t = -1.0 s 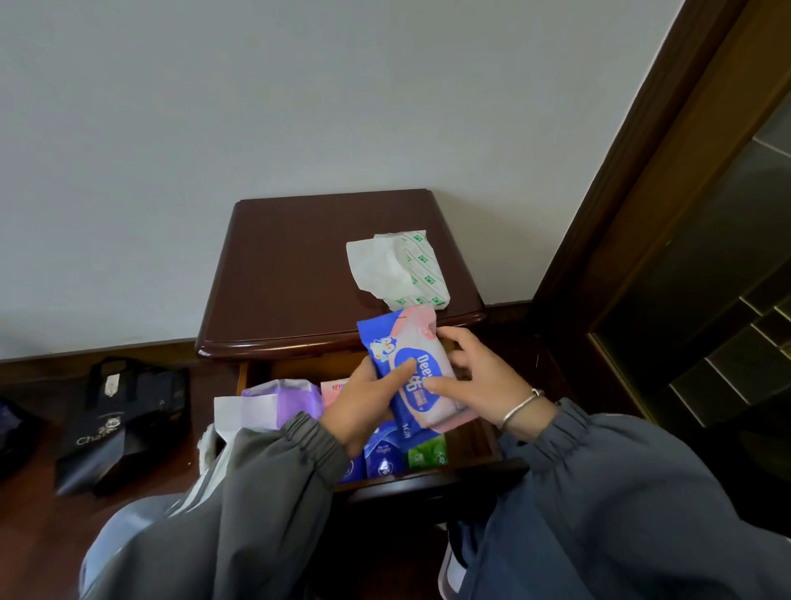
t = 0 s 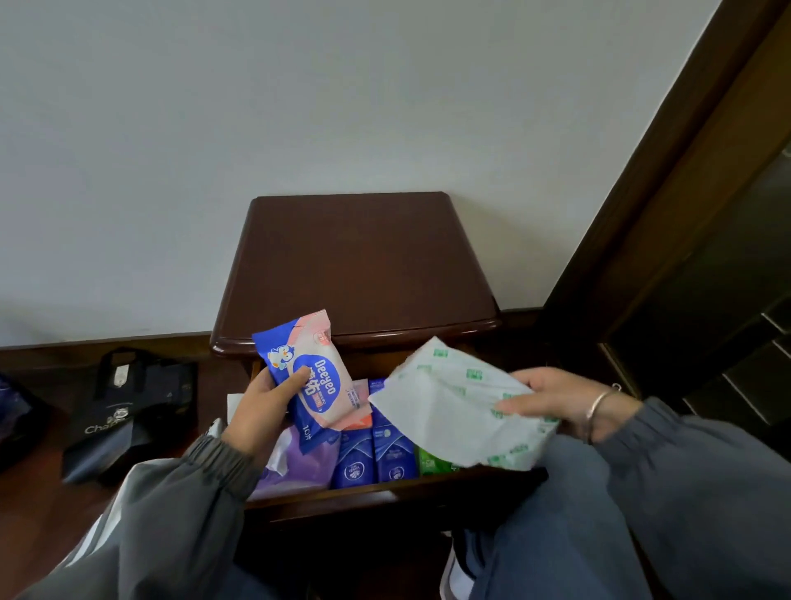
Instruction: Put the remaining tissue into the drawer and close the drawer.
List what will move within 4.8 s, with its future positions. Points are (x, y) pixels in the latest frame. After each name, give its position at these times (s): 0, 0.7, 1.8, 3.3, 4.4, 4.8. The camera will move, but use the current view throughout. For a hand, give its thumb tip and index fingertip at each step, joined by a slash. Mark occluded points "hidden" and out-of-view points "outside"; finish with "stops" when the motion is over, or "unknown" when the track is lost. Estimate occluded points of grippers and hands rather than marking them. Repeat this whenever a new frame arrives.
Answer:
blue and pink wet wipes pack: (314, 376) (311, 422) (298, 426) (303, 433) (401, 388) (430, 428)
white and green tissue pack: (460, 408) (404, 432) (428, 395) (415, 381) (417, 363) (417, 363)
left hand: (308, 367)/(307, 362) (319, 379)/(344, 387) (301, 400)/(304, 402) (304, 412)/(303, 413) (398, 379)/(393, 373) (387, 398)/(386, 390)
right hand: (498, 412)/(484, 402) (428, 405)/(421, 395) (472, 408)/(471, 406) (450, 381)/(457, 383) (411, 410)/(411, 400) (450, 421)/(437, 417)

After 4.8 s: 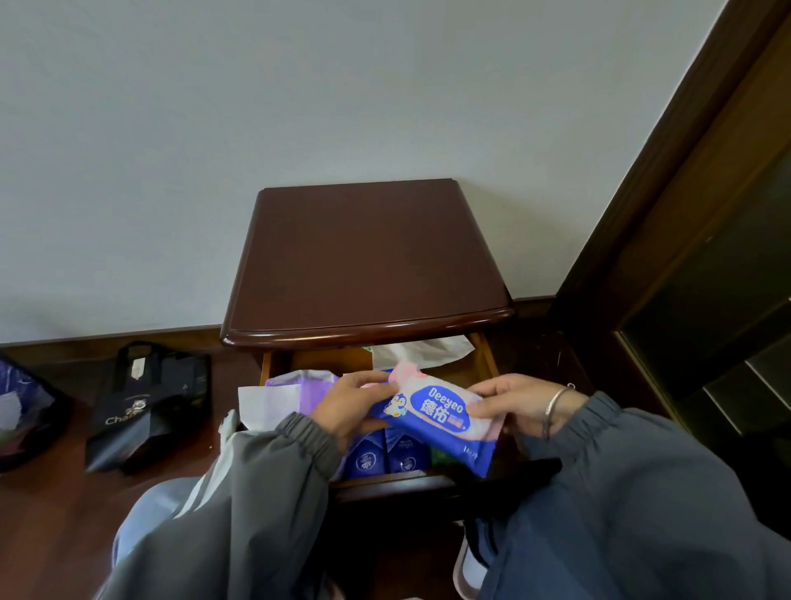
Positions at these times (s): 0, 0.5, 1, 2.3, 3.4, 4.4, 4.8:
blue and pink wet wipes pack: (441, 417) (418, 380) (414, 351) (409, 351) hidden hidden hidden
upper wooden drawer: (381, 421) (381, 421) (381, 421) (380, 411) (368, 369) (377, 348) hidden
lower wooden drawer: hidden hidden hidden hidden (381, 457) (382, 438) (373, 387)
left hand: (398, 387)/(397, 379) (369, 384)/(364, 374) (304, 414)/(311, 394) (342, 499)/(324, 405) (306, 420)/(281, 322) (308, 555)/(354, 468) (322, 414)/(359, 392)
right hand: (462, 410)/(448, 406) (447, 390)/(449, 385) (437, 359)/(437, 347) (451, 502)/(441, 380) (432, 416)/(430, 306) (451, 536)/(389, 468) (411, 396)/(376, 395)

